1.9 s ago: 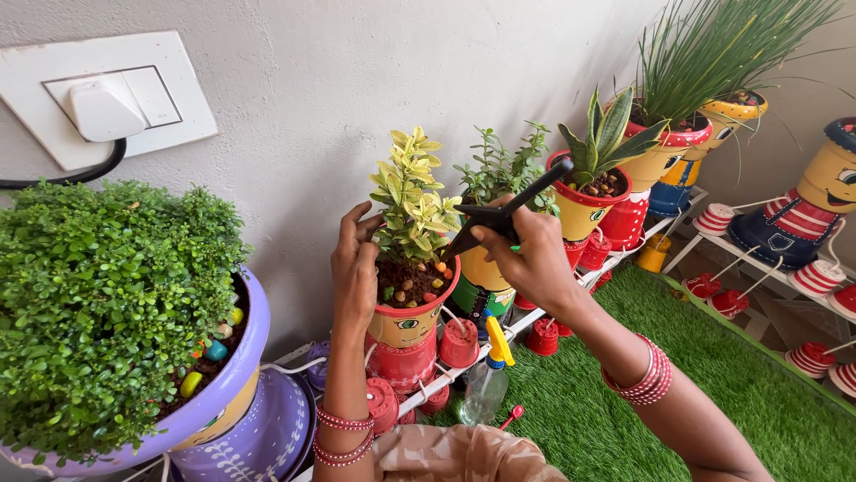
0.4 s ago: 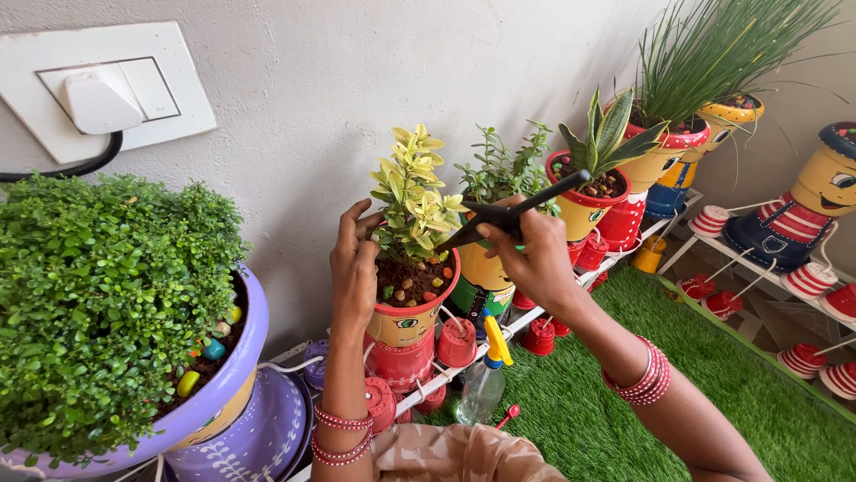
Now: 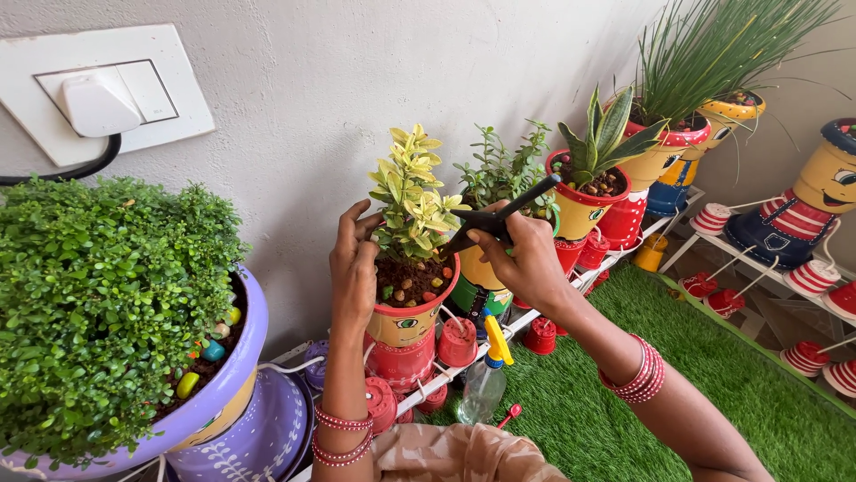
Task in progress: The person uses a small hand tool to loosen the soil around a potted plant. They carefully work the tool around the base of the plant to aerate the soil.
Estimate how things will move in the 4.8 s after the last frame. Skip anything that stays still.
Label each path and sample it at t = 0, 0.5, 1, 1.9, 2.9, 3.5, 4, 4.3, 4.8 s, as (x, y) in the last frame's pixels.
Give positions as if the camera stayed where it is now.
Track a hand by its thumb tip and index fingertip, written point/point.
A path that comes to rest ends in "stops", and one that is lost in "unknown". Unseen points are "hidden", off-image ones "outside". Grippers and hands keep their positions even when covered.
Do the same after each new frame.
black hand gardening tool: (492, 221) (491, 222) (487, 224) (479, 219) (476, 206) (522, 217) (429, 244) (412, 264) (393, 260)
left hand: (369, 241)/(369, 203) (368, 243)/(369, 202) (368, 242)/(370, 202) (368, 242)/(368, 203) (365, 245)/(365, 207) (363, 240)/(365, 200) (345, 230)/(355, 196) (339, 226)/(350, 190) (293, 203)/(352, 178)
right hand: (474, 233)/(480, 219) (475, 232)/(480, 221) (474, 234)/(476, 219) (462, 226)/(462, 213) (457, 216)/(458, 206) (493, 230)/(502, 219) (411, 256)/(413, 239) (402, 272)/(394, 255) (390, 275)/(382, 258)

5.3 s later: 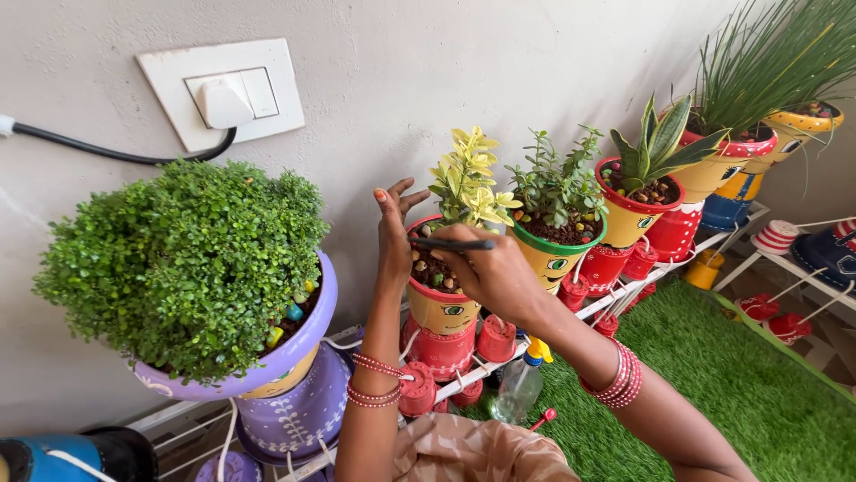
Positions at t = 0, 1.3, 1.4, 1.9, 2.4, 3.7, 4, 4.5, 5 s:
black hand gardening tool: (447, 245) (436, 249) (430, 254) (439, 254) (447, 260) (443, 256) (461, 247) (433, 260) (440, 260)
left hand: (374, 194)/(412, 179) (382, 196)/(414, 182) (381, 196)/(413, 182) (390, 193)/(419, 180) (394, 193)/(421, 183) (384, 196)/(426, 180) stops

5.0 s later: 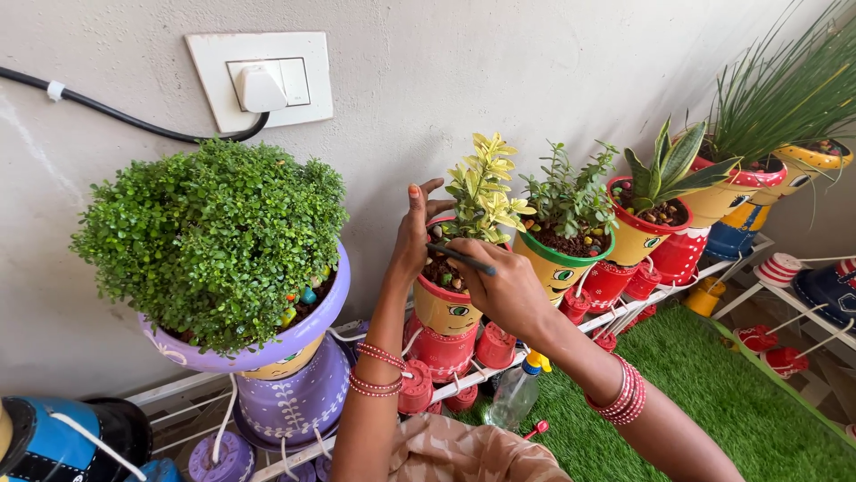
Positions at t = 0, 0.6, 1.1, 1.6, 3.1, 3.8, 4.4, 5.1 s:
black hand gardening tool: (455, 256) (491, 255) (507, 241) (525, 262) (551, 242) (551, 246) (525, 250) (546, 241)
left hand: (407, 190)/(441, 180) (411, 190)/(440, 181) (413, 190)/(443, 181) (424, 190)/(442, 187) stops
right hand: (458, 264)/(449, 244) (478, 268)/(476, 248) (491, 253)/(491, 233) (514, 271)/(505, 246) (528, 251)/(525, 235) (529, 255)/(528, 233) (509, 264)/(510, 247) (528, 250)/(532, 236)

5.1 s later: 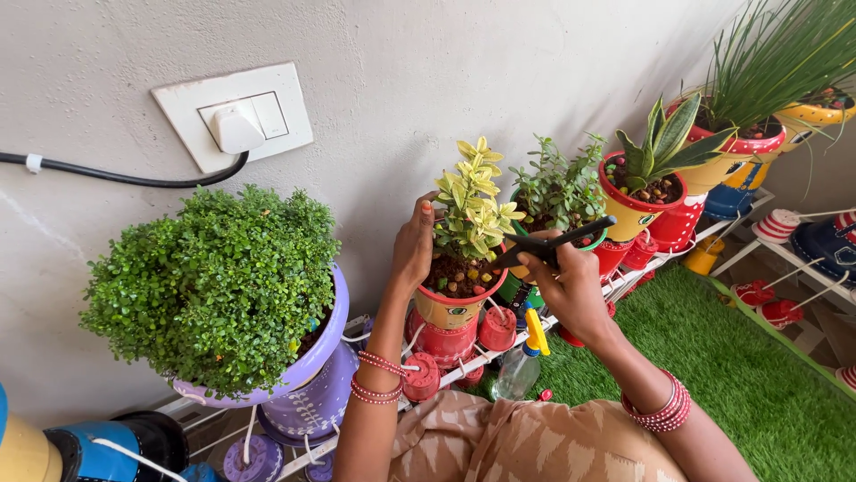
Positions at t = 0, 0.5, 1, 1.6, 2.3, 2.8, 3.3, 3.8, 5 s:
black hand gardening tool: (542, 246) (543, 249) (525, 257) (538, 250) (546, 251) (535, 255) (531, 255) (513, 257) (485, 261)
right hand: (524, 256)/(527, 241) (523, 262)/(521, 244) (504, 267)/(507, 248) (516, 259)/(519, 244) (525, 264)/(522, 246) (516, 267)/(516, 249) (514, 265)/(514, 249) (493, 270)/(497, 256) (468, 272)/(477, 266)

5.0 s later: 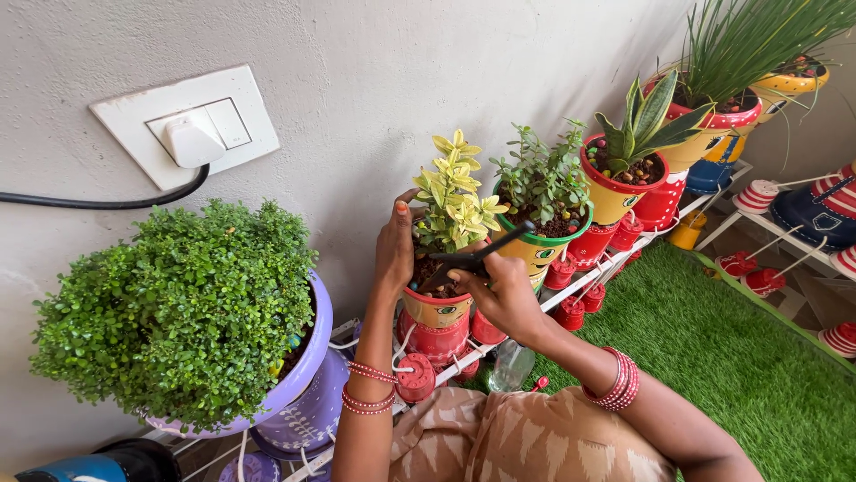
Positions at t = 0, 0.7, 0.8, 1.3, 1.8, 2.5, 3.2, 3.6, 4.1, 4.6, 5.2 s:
black hand gardening tool: (469, 260) (462, 257) (472, 256) (491, 254) (483, 258) (465, 263) (466, 260) (496, 253) (484, 259) (495, 259) (511, 248)
right hand: (453, 272)/(462, 265) (449, 270)/(454, 256) (458, 265)/(464, 249) (472, 270)/(476, 259) (467, 270)/(470, 256) (451, 274)/(458, 260) (450, 272)/(459, 258) (477, 266)/(480, 250) (469, 274)/(473, 259) (477, 268)/(484, 250) (497, 257)/(500, 242)

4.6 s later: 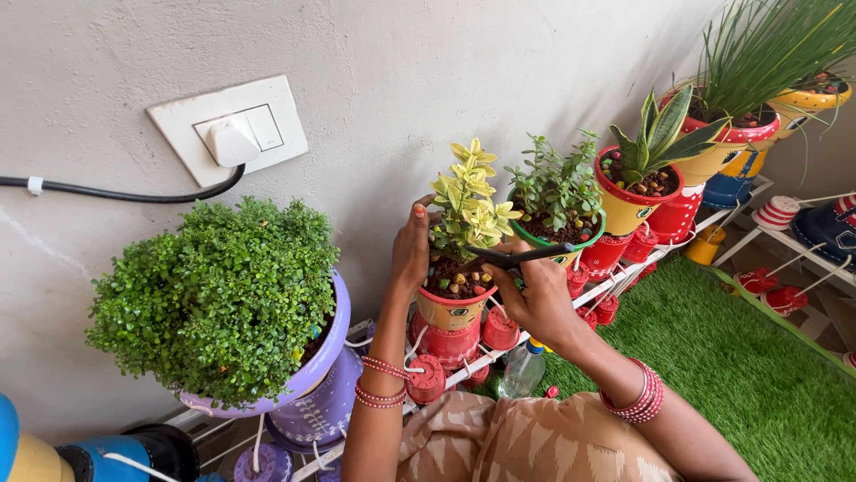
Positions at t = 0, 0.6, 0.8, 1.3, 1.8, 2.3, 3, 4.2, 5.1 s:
black hand gardening tool: (507, 260) (523, 250) (532, 257) (504, 262) (515, 259) (519, 254) (518, 258) (542, 246) (542, 254)
left hand: (415, 211)/(432, 196) (415, 211)/(432, 197) (415, 210)/(432, 198) (416, 208)/(433, 198) (418, 209)/(434, 207) (420, 212)/(440, 235) (414, 214)/(434, 207) (422, 214)/(443, 233) (420, 215)/(439, 208)
right hand: (489, 268)/(496, 251) (509, 259)/(512, 244) (506, 264)/(511, 249) (489, 269)/(489, 253) (492, 266)/(496, 251) (508, 260)/(506, 246) (504, 266)/(505, 251) (523, 252)/(528, 242) (523, 264)/(524, 251)

